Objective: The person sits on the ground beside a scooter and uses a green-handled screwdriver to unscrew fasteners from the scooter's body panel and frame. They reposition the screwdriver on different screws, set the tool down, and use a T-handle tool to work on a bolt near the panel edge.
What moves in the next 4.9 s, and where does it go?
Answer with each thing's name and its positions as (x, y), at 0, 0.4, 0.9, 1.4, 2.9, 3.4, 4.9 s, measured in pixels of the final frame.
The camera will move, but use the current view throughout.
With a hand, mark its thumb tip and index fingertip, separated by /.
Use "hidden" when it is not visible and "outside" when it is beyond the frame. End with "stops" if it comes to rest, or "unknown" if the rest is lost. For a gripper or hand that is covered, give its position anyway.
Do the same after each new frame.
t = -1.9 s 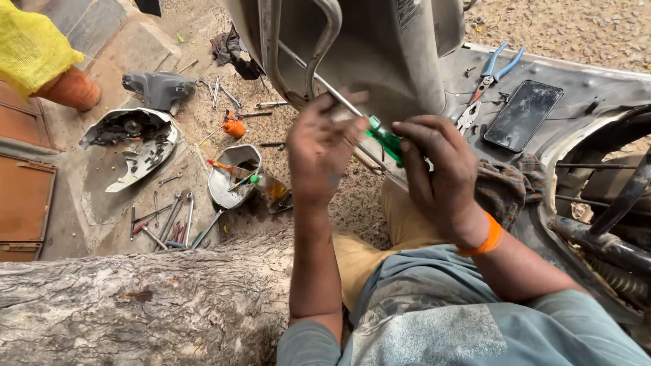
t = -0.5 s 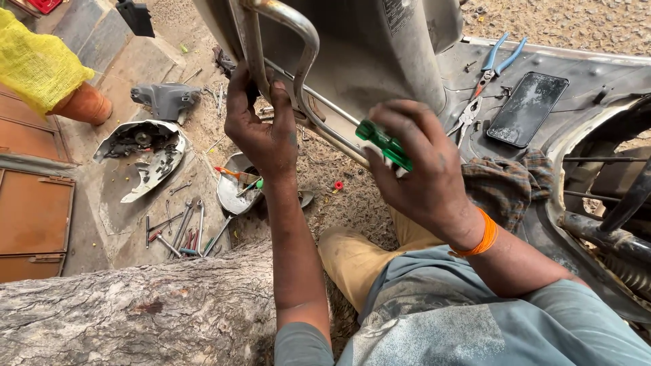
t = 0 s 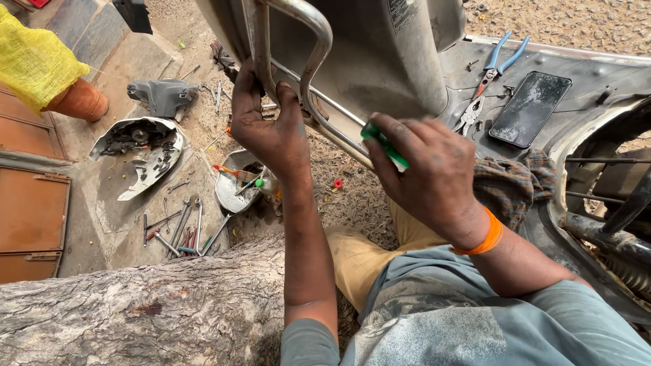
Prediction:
green-handled screwdriver: (358, 122) (352, 122) (355, 121) (342, 136) hidden (359, 106) (422, 165)
left hand: (281, 85)/(256, 61) (285, 82)/(259, 62) (296, 75)/(283, 56) (288, 85)/(264, 71) (288, 105)/(271, 89) (289, 103)/(271, 83) (406, 154)/(414, 153)
right hand: (375, 143)/(378, 121) (362, 142)/(371, 117) (369, 144)/(372, 131) (353, 156)/(369, 141) (278, 67)/(294, 61) (292, 70)/(301, 48) (436, 181)/(433, 161)

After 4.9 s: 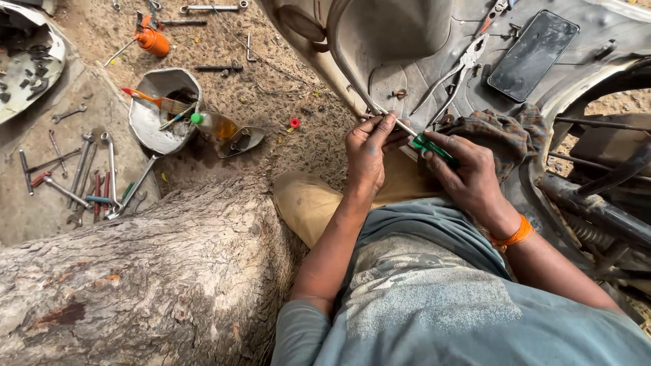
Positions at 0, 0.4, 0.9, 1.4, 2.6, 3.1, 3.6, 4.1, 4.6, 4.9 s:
green-handled screwdriver: (410, 133) (412, 131) (412, 132) (409, 133) (412, 131) (409, 133) (411, 122) (415, 127) (428, 139) (433, 139)
left hand: (390, 117)/(399, 116) (387, 119)/(395, 116) (387, 119)/(394, 119) (385, 116)/(391, 118) (379, 114)/(386, 119) (320, 76)/(325, 59) (335, 104)/(334, 98) (415, 126)/(418, 126) (437, 131)/(434, 121) (441, 133)/(435, 117)
right hand: (428, 155)/(427, 132) (429, 158)/(414, 141) (426, 160)/(414, 142) (427, 150)/(419, 133) (427, 138)/(418, 125) (417, 138)/(421, 145) (423, 134)/(421, 120) (431, 145)/(431, 122) (457, 162)/(458, 146) (459, 163)/(458, 151)

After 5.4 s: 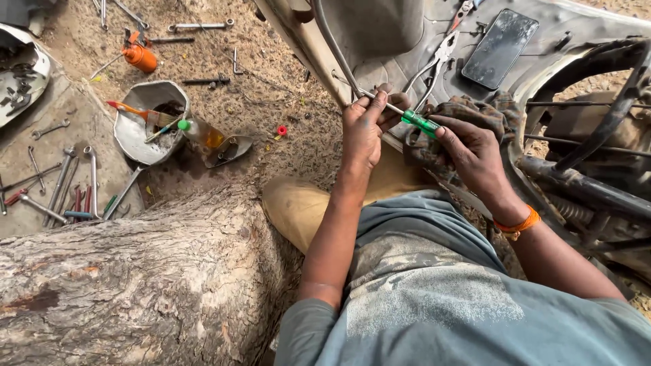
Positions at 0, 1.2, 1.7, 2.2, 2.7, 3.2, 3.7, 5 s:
green-handled screwdriver: (398, 112) (398, 115) (396, 118) (396, 121) (402, 120) (394, 161) (329, 210) (338, 174)
left hand: (382, 94)/(389, 89) (385, 98)/(388, 89) (387, 102)/(388, 89) (383, 100)/(382, 87) (391, 100)/(386, 83) (398, 151)/(404, 154) (314, 195)/(320, 196) (311, 175)/(319, 174)
right hand: (438, 130)/(430, 120) (439, 127)/(432, 110) (421, 134)/(418, 116) (420, 133)/(415, 110) (427, 134)/(424, 115) (385, 84)/(381, 78) (377, 75)/(379, 70) (411, 131)/(426, 125)

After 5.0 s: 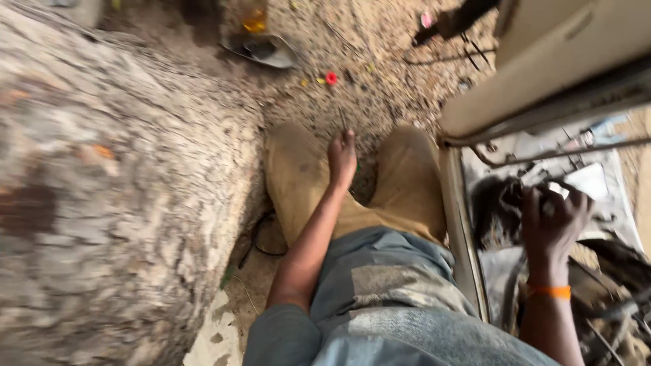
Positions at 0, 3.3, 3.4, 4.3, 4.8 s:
green-handled screwdriver: (346, 142) (374, 151) stops
metal T-handle socket wrench: hidden hidden outside (448, 188) (428, 175)
left hand: (350, 131)/(353, 135) outside outside (394, 187)/(369, 176) (387, 176)/(389, 171)
right hand: (528, 192)/(536, 196) (334, 50)/(354, 29) (361, 89)/(387, 61) (484, 171)/(465, 175) (484, 162)/(471, 164)

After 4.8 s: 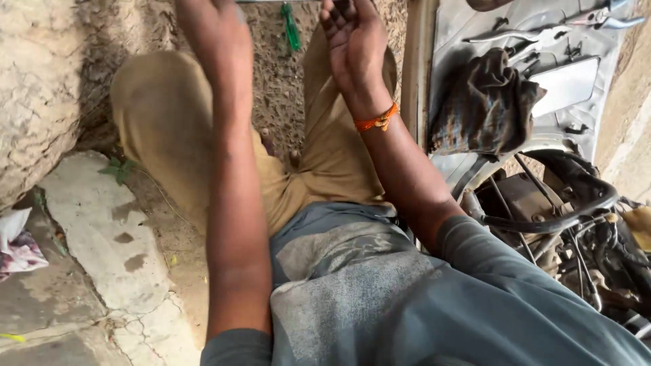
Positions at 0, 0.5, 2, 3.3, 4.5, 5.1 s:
metal T-handle socket wrench: (280, 1) (310, 29) (327, 19) (318, 26) (307, 29) (295, 21)
left hand: outside (242, 46)/(241, 40) (263, 12)/(241, 3) (239, 64)/(230, 45) (273, 44)/(281, 18) (291, 36)/(306, 7)
right hand: outside (368, 7)/outside (353, 6)/outside (364, 14)/(347, 6) (216, 4)/(232, 1) (214, 30)/(191, 5)

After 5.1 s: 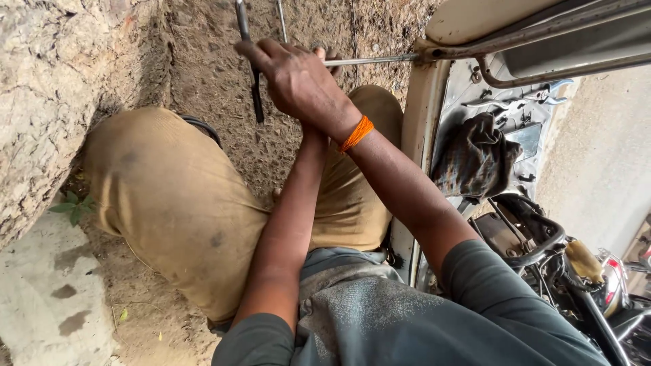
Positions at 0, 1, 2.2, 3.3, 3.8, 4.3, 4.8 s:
metal T-handle socket wrench: (328, 63) (299, 68) (290, 73) (302, 73) (298, 73) (291, 65) (290, 63)
left hand: (310, 75)/(320, 51) (331, 63)/(330, 47) (325, 71)/(336, 64) (346, 74)/(351, 66) (343, 75)/(349, 68) (350, 73)/(348, 55) (363, 73)/(354, 57)
right hand: (264, 68)/(247, 44) (244, 70)/(250, 62) (247, 79)/(253, 72) (270, 70)/(271, 68) (262, 72)/(257, 62) (255, 67)/(251, 52) (278, 64)/(272, 56)

